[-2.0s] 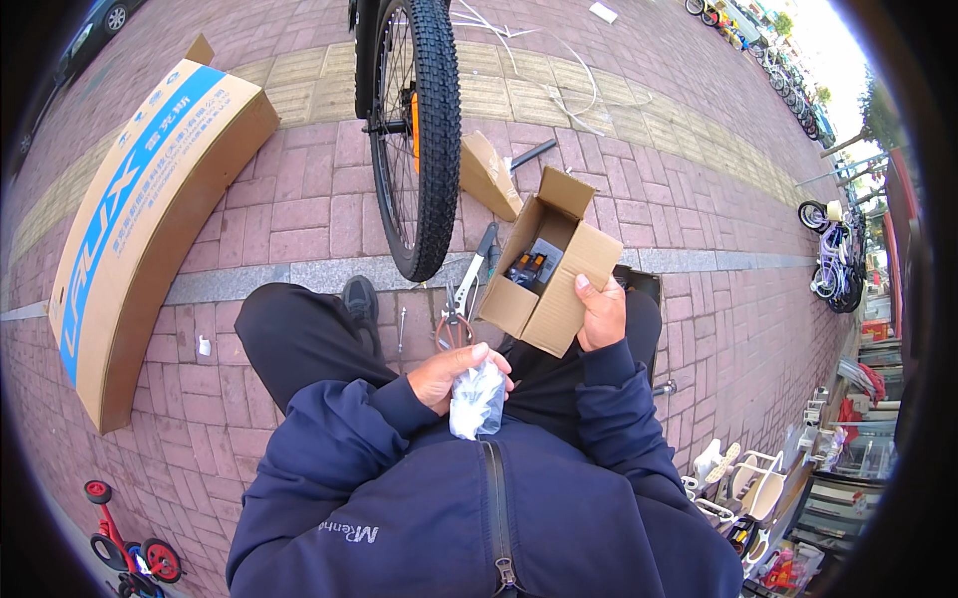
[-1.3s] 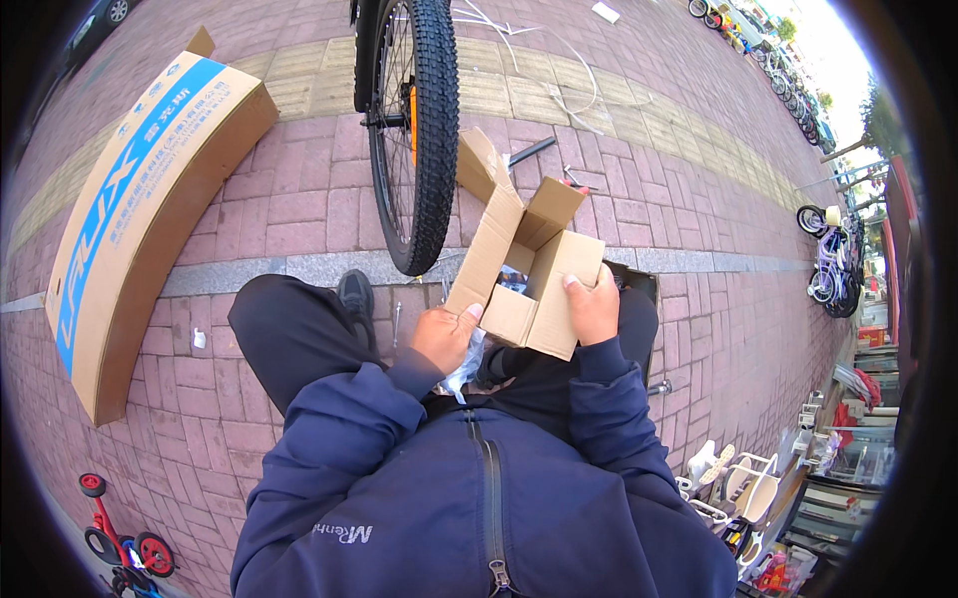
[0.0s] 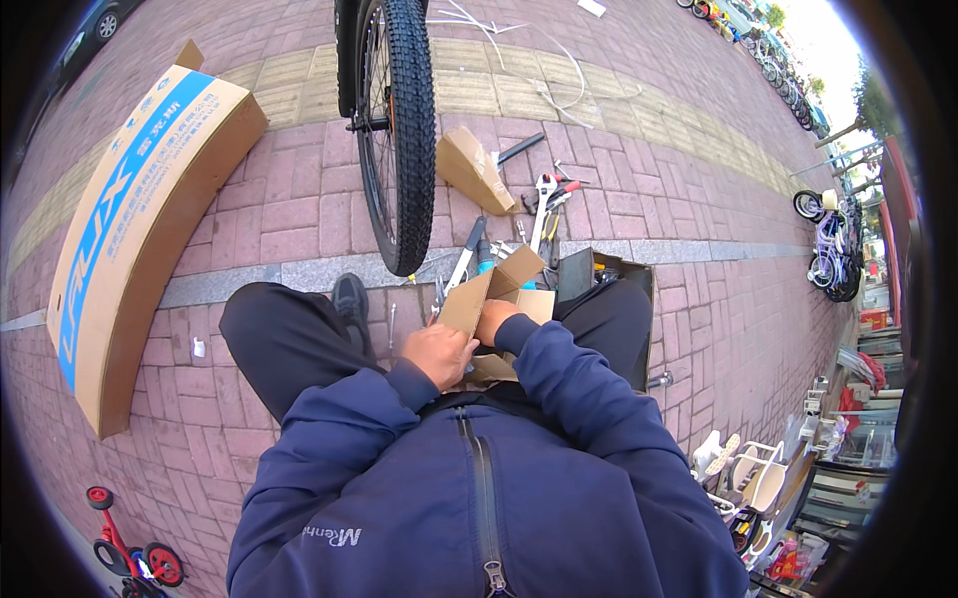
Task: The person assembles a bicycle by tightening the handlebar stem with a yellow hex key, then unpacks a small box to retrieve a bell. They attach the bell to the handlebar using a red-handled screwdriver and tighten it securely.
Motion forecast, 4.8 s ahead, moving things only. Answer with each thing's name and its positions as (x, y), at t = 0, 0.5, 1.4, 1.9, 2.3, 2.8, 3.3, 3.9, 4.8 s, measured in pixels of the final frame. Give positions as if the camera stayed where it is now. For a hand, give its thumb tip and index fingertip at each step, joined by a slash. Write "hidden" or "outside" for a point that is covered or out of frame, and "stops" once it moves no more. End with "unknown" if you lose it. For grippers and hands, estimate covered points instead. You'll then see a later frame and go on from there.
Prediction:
small cardboard box: (497, 306) (483, 313) (465, 319) (520, 297) (516, 302) (516, 285) (452, 292) (452, 356) (452, 356)
translucent plastic accessory bag: hidden hidden hidden hidden hidden hidden (429, 386) (435, 355) (416, 361)
bagged black pedals: hidden hidden (482, 238) (434, 188) (434, 188) hidden hidden hidden hidden
white and blue tags on a string: hidden hidden hidden hidden hidden (516, 294) (548, 258) (499, 281) (502, 291)
left hand: (474, 346)/(460, 346) (468, 349)/(454, 350) (446, 330)/(434, 338) (463, 338)/(457, 331) (469, 357)/(468, 345) (459, 323)/(457, 316) (463, 317)/(453, 283) (463, 285)/(475, 291) (452, 297)/(459, 301)
right hand: (464, 323)/(466, 315) (456, 339)/(450, 335) (507, 249)/(516, 252) (479, 321)/(487, 302) (443, 314)/(455, 288) (514, 307)/(510, 284) (568, 256)/(578, 249) (533, 267)/(528, 253) (518, 296)/(517, 258)

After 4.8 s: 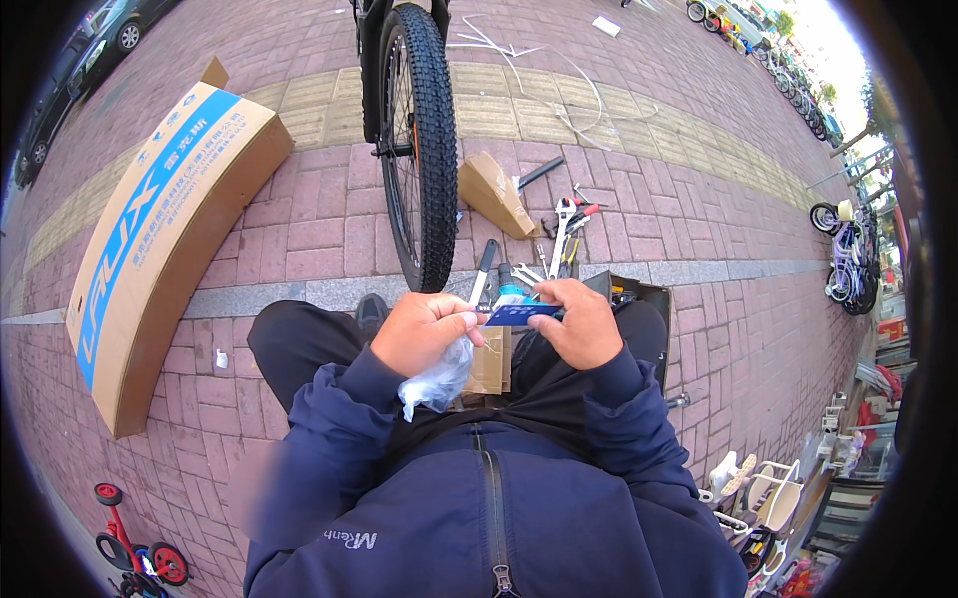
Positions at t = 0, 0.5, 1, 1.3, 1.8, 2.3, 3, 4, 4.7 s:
translucent plastic accessory bag: (437, 380) (416, 378) (405, 355) (377, 257) (351, 34) outside hidden outside hidden
white and blue tags on a string: (521, 314) (538, 326) (585, 287) (581, 196) (583, 35) outside outside hidden hidden
left hand: (472, 319)/(479, 323) (458, 322)/(466, 323) (444, 286)/(450, 286) (416, 164)/(421, 171) (381, 3)/(387, 9) outside outside outside outside
right hand: (536, 319)/(536, 282) (526, 315)/(518, 298) (585, 257)/(581, 245) (568, 150)/(567, 145) outside outside outside outside outside

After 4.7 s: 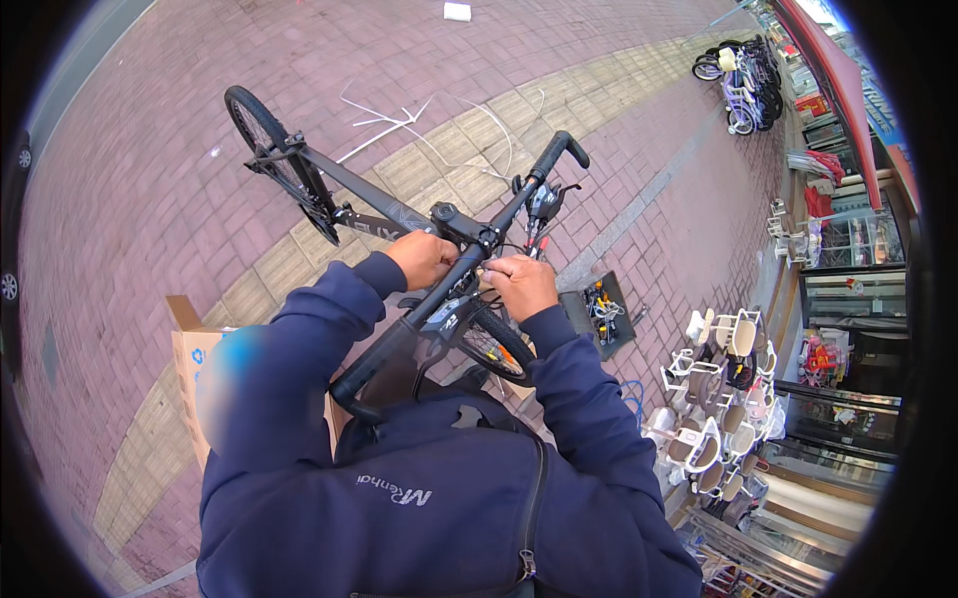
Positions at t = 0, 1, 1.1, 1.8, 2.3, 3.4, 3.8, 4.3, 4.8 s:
translucent plastic accessory bag: hidden hidden hidden hidden hidden hidden (343, 231) (519, 348) (571, 345)
white and blue tags on a string: hidden (479, 286) (479, 287) (478, 287) (479, 287) hidden hidden (473, 268) (473, 268)
left hand: (449, 272)/(450, 268) (467, 271)/(468, 269) (467, 271)/(468, 269) (468, 271)/(469, 273) (469, 270)/(470, 273) (430, 264)/(428, 263) (351, 159)/(353, 175) (524, 348)/(530, 303) (560, 319)/(556, 321)
right hand: (489, 274)/(490, 266) (492, 276)/(486, 271) (491, 276)/(486, 270) (488, 277)/(488, 271) (485, 279)/(486, 272) (461, 269)/(455, 268) (443, 285)/(458, 249) (541, 349)/(527, 317) (586, 380)/(614, 325)

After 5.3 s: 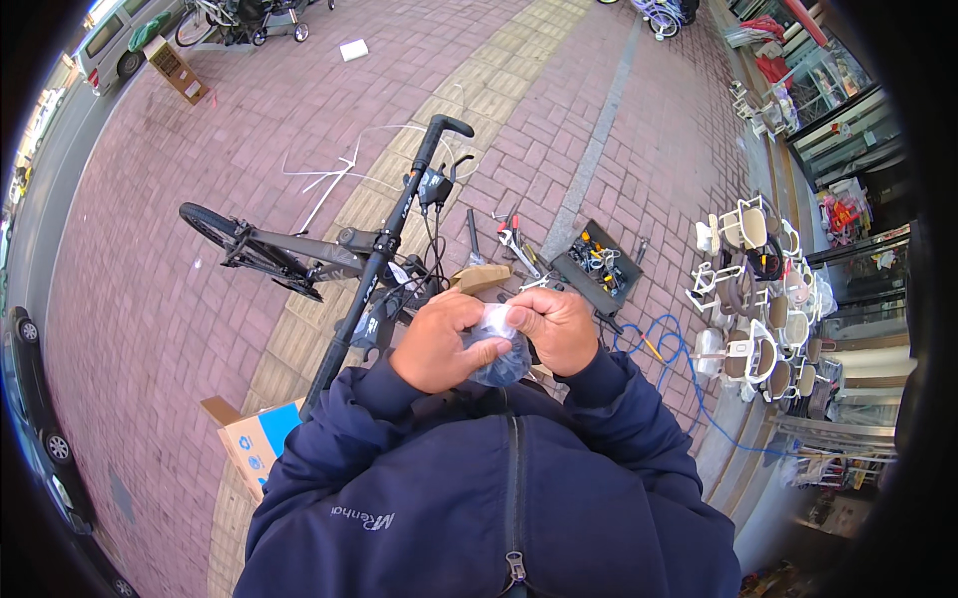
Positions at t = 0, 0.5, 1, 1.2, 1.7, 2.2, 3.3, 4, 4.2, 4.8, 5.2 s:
translucent plastic accessory bag: (495, 347) (484, 348) (483, 351) (488, 347) (495, 357) (496, 342) (503, 306) (495, 328) (493, 320) (503, 313) (504, 349)
left hand: (498, 343)/(494, 316) (484, 338)/(482, 329) (484, 337)/(472, 340) (489, 340)/(478, 338) (480, 329)/(484, 319) (497, 332)/(498, 302) (457, 295)/(464, 295) (484, 306)/(488, 315) (467, 298)/(475, 305) (505, 345)/(508, 312) (521, 396)/(517, 387)
right hand: (507, 312)/(506, 314) (497, 332)/(502, 313) (507, 339)/(506, 328) (505, 334)/(510, 327) (522, 342)/(525, 342) (548, 297)/(542, 284) (567, 284)/(577, 293) (540, 311)/(542, 296) (545, 313)/(550, 297) (529, 345)/(535, 328) (549, 310)/(536, 308)

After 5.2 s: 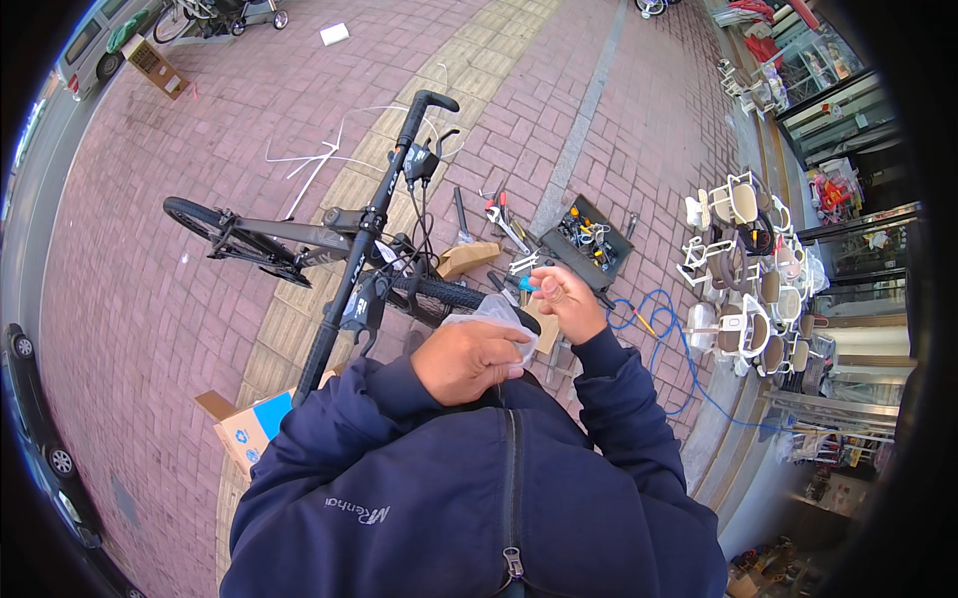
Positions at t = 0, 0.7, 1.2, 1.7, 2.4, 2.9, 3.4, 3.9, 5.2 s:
translucent plastic accessory bag: (497, 324) (511, 328) (479, 327) (474, 317) (479, 316) (472, 312) (471, 334) (472, 333) (538, 404)
white reflector with black clamp: hidden hidden hidden hidden hidden hidden (505, 345) (492, 326) (543, 373)
left hand: (517, 372)/(512, 364) (508, 330)/(522, 315) (488, 339)/(494, 312) (492, 327)/(493, 289) (493, 324)/(494, 274) (483, 316)/(486, 291) (491, 351)/(503, 314) (493, 346)/(502, 318) (540, 389)/(547, 390)
right hand: (542, 283)/(528, 282) (532, 288)/(491, 293) (513, 297)/(485, 303) (525, 292)/(503, 291) (530, 289)/(495, 293) (522, 285)/(491, 288) (503, 294)/(491, 305) (501, 299)/(480, 309) (550, 379)/(543, 382)

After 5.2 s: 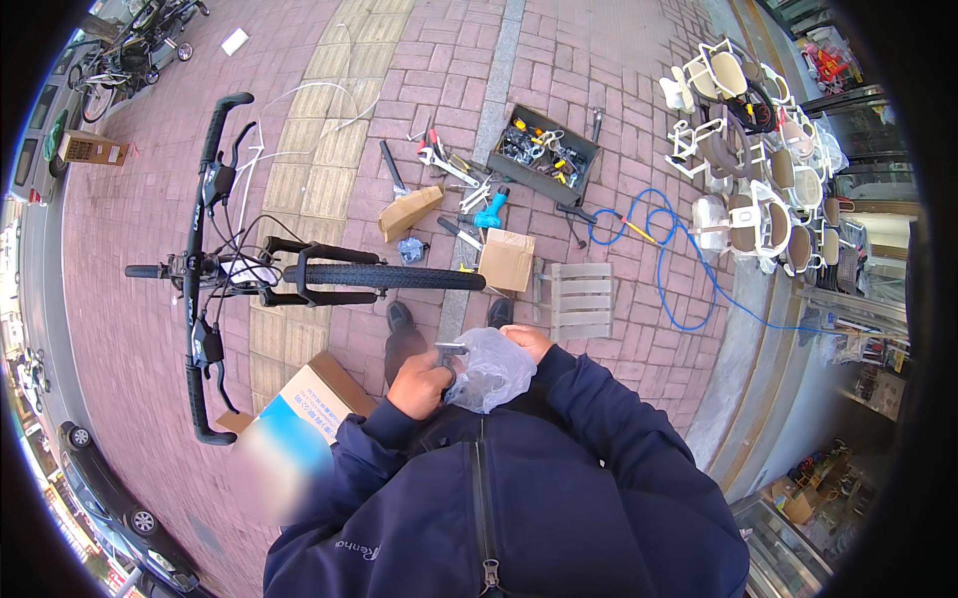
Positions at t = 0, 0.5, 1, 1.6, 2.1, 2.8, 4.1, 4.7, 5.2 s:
translucent plastic accessory bag: (489, 369) (504, 361) (489, 348) (452, 245) (452, 233) (452, 233) (452, 233) (452, 233) hidden
white reflector with black clamp: (451, 350) (469, 338) (439, 324) (382, 269) (388, 273) (395, 278) (307, 341) (410, 364) (256, 350)
black bicycle bell: hidden hidden hidden hidden hidden hidden (359, 354) (469, 385) (302, 356)
small clear plastic wrapper: hidden hidden hidden hidden hidden hidden (360, 339) (476, 380) (346, 408)
red-handled screwdriver: (433, 138) (433, 138) (433, 138) (433, 138) (433, 138) (428, 135) (373, 279) (503, 353) (393, 422)
left hand: (448, 370)/(461, 368) (457, 356)/(465, 353) (441, 332)/(447, 326) (387, 272)/(371, 257) (402, 341)/(387, 332) (398, 274)/(383, 265) (332, 350)/(342, 313) (445, 381)/(450, 356) (281, 359)/(283, 346)
right hand: (497, 338)/(491, 343) (494, 310)/(491, 321) (456, 294)/(457, 303) (456, 229)/(456, 228) (446, 180)/(445, 168) (437, 149)/(433, 125) (374, 313)/(383, 305) (493, 386)/(491, 359) (388, 424)/(382, 413)

